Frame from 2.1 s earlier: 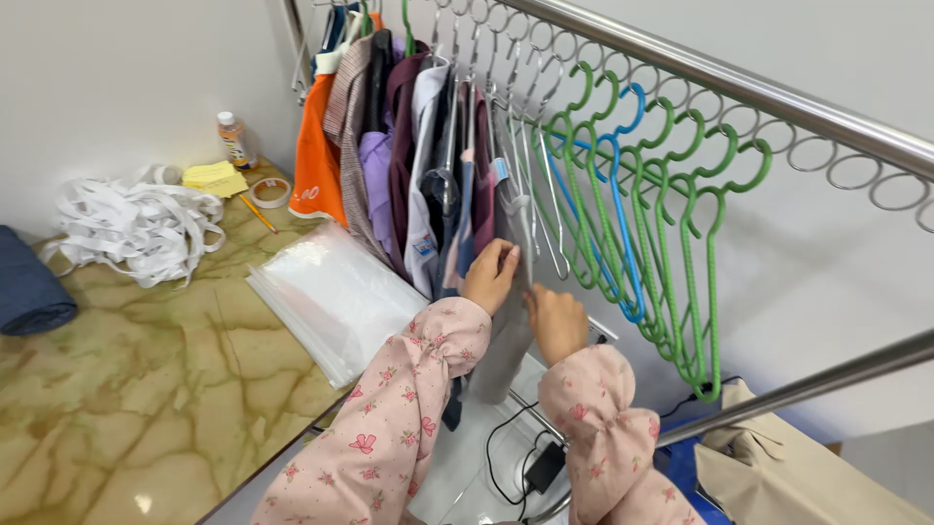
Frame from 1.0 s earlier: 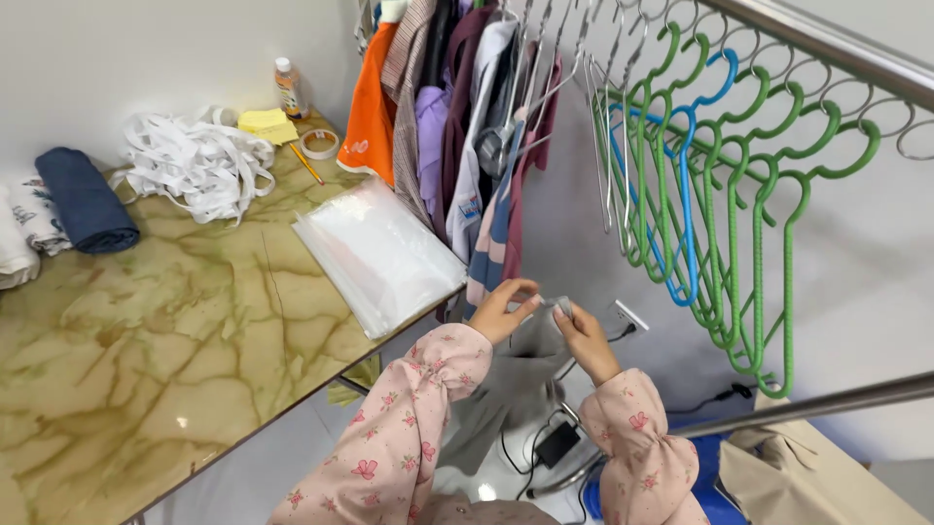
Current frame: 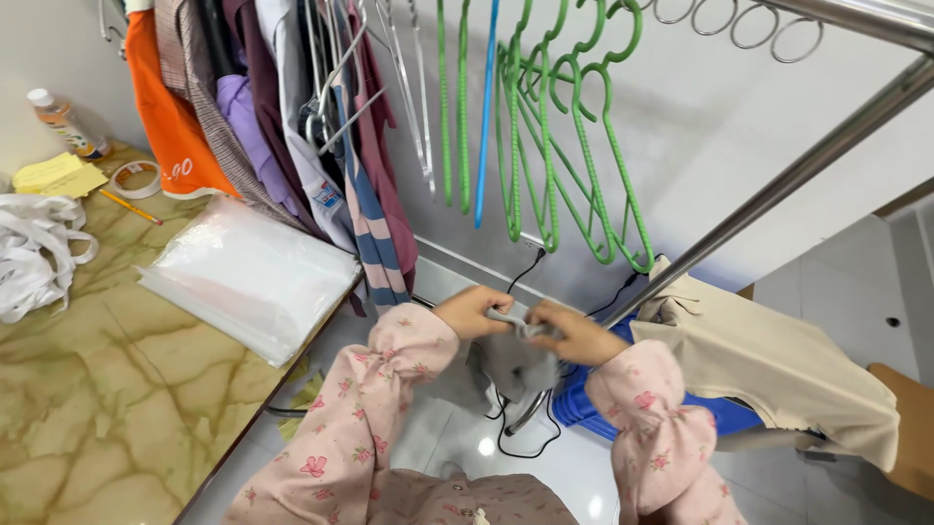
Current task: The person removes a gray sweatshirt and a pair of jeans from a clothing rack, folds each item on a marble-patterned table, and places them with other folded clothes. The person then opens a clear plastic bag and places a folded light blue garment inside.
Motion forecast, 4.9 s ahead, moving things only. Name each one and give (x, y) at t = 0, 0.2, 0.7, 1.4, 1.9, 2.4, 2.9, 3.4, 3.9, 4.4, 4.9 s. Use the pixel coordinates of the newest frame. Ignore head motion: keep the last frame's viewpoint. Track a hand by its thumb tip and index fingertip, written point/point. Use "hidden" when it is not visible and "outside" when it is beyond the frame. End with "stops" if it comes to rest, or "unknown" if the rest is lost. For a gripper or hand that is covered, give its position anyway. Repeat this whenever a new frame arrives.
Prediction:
gray sweatshirt: (504, 362) (500, 365) (517, 363) (504, 355) (430, 389) (404, 409) (366, 505) (380, 409) (327, 494) outside outside
left hand: (514, 328)/(495, 319) (530, 328)/(510, 316) (486, 356)/(480, 339) (413, 338)/(406, 333) (322, 394)/(351, 366) (299, 315)/(282, 319) (234, 483)/(224, 481) (394, 414)/(389, 390) (321, 441)/(366, 465) outside/(310, 435) outside/(340, 465)
right hand: (528, 342)/(533, 329) (508, 337)/(510, 322) (551, 298)/(551, 294) (590, 314)/(591, 313) (560, 312)/(559, 311) (522, 405)/(519, 401) (536, 477)/(529, 476) (403, 414)/(401, 410) (350, 455)/(342, 447) outside (369, 520)/(349, 495)

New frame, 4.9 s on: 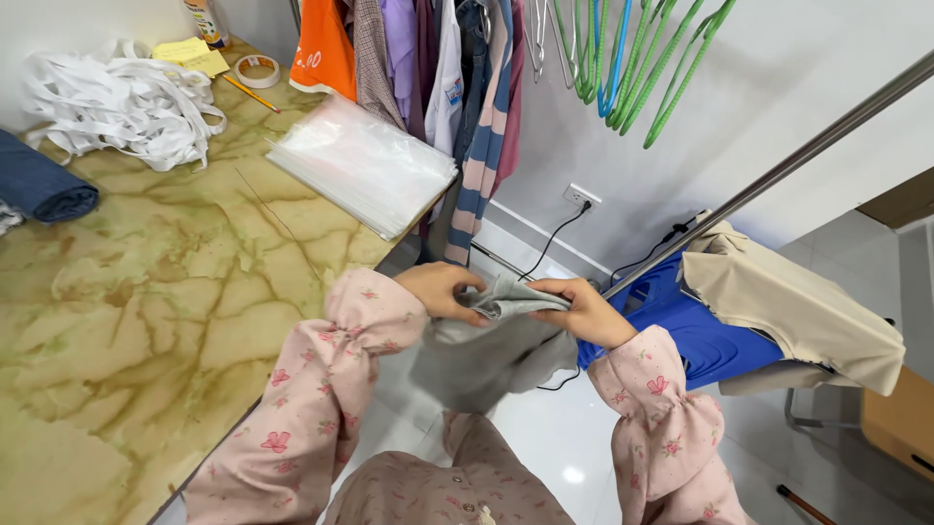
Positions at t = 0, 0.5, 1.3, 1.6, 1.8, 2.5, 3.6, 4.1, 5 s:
gray sweatshirt: (493, 338) (509, 315) (470, 308) (467, 303) (474, 295) (481, 296) (457, 299) (458, 314) (459, 310)
left hand: (488, 326)/(483, 294) (465, 256)/(472, 236) (472, 280)/(476, 248) (461, 252)/(470, 238) (475, 249)/(476, 237) (485, 228)/(459, 237) (463, 232)/(452, 237) (449, 233)/(435, 236) (416, 235)/(412, 231)
right hand: (528, 316)/(515, 296) (533, 274)/(521, 250) (523, 291)/(537, 263) (547, 264)/(550, 248) (568, 258)/(573, 242) (543, 284)/(578, 256) (503, 319)/(513, 318) (501, 365)/(521, 364) (539, 328)/(551, 328)

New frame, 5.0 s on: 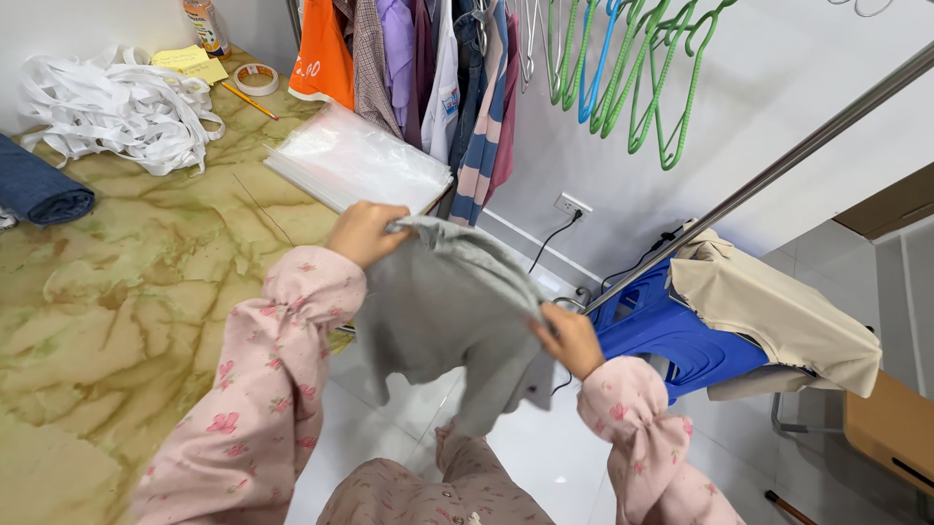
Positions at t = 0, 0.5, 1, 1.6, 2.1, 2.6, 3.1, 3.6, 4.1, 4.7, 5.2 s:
gray sweatshirt: (450, 306) (442, 327) (295, 355) (245, 325) (244, 315) (255, 322) (251, 327) (229, 321) (254, 328) (232, 322) (242, 329)
left hand: (408, 232)/(404, 229) (396, 300)/(394, 289) (201, 355)/(210, 345) (125, 302)/(126, 297) (140, 296)/(135, 279) (168, 313)/(157, 293) (168, 311)/(166, 310) (157, 320)/(149, 328) (156, 319)/(115, 310) (140, 302)/(137, 306) (168, 311)/(146, 315)
right hand: (528, 325)/(539, 325) (523, 299)/(532, 290) (369, 279)/(352, 276) (255, 234)/(252, 246) (229, 218)/(219, 204) (236, 245)/(216, 223) (237, 253)/(229, 250) (228, 251)/(211, 252) (251, 270)/(228, 257) (230, 259)/(210, 248) (241, 271)/(212, 257)

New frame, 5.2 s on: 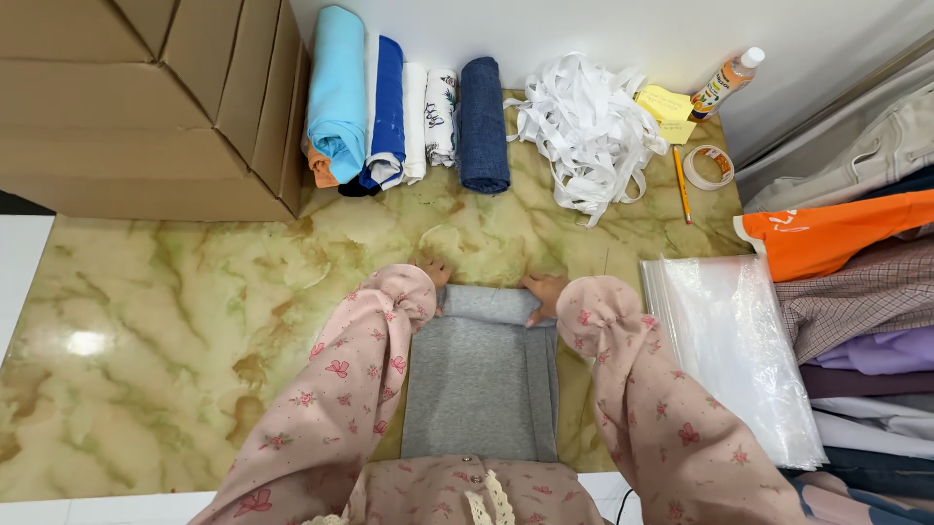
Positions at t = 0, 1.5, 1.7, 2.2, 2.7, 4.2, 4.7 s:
left hand: (457, 302)/(442, 286) (452, 271)/(447, 271) (452, 276)/(447, 284) (457, 317)/(451, 276) (459, 281)/(454, 283) (477, 329)/(477, 289) (477, 328)/(480, 284)
right hand: (526, 326)/(518, 288) (520, 315)/(515, 278) (524, 307)/(513, 270) (527, 324)/(514, 294) (521, 324)/(514, 288) (524, 332)/(528, 298) (534, 334)/(528, 295)

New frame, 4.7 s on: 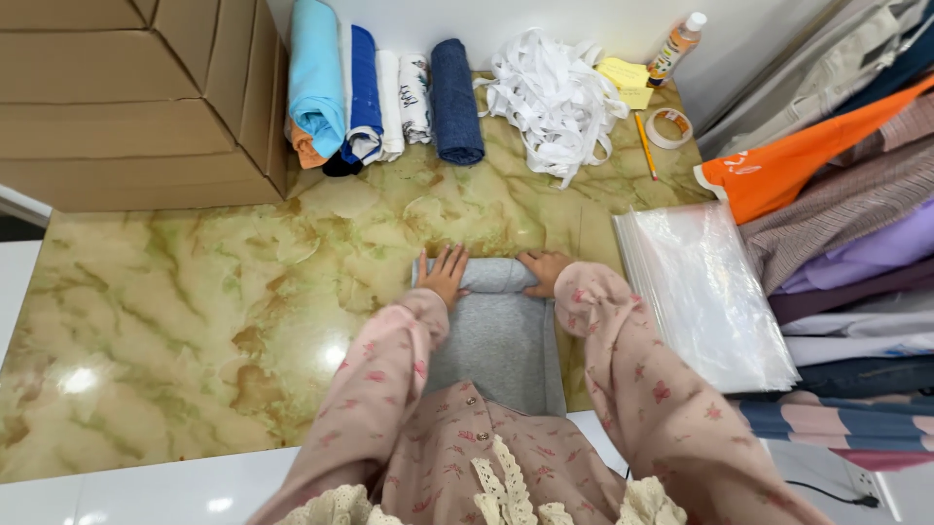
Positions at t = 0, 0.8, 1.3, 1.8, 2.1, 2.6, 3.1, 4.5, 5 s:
gray sweatshirt: (489, 328) (495, 320) (486, 281) (479, 297) (483, 303) (484, 282) (480, 282) (414, 197) (385, 37)
left hand: (469, 292)/(468, 250) (453, 269)/(450, 260) (455, 240)/(466, 225) (451, 259)/(453, 223) (447, 259)/(459, 242) (446, 279)/(403, 245) (435, 266)/(441, 231) (439, 211)/(417, 224) (349, 117)/(356, 122)
right hand: (524, 294)/(515, 258) (524, 307)/(521, 263) (510, 276)/(535, 239) (519, 291)/(514, 255) (511, 292)/(508, 253) (526, 301)/(515, 255) (519, 286)/(518, 254) (411, 237)/(444, 219) (377, 81)/(418, 73)

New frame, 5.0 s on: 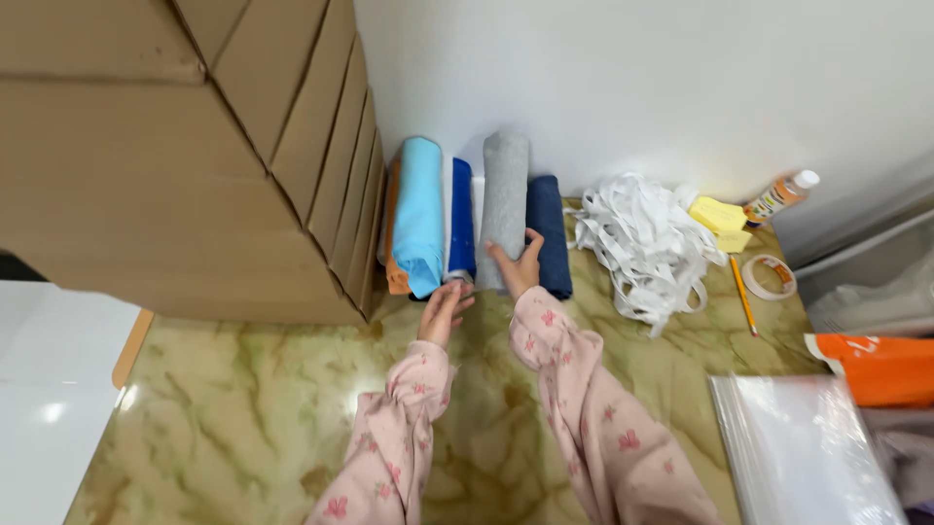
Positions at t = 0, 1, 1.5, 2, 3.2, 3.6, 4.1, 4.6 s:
gray sweatshirt: (504, 207) (494, 227) (494, 227) hidden hidden hidden hidden hidden
left hand: (459, 285)/(460, 282) (489, 311)/(501, 310) outside/(790, 523) outside outside outside outside outside
right hand: (486, 242)/(524, 229) (665, 399)/(667, 378) outside outside outside outside outside outside

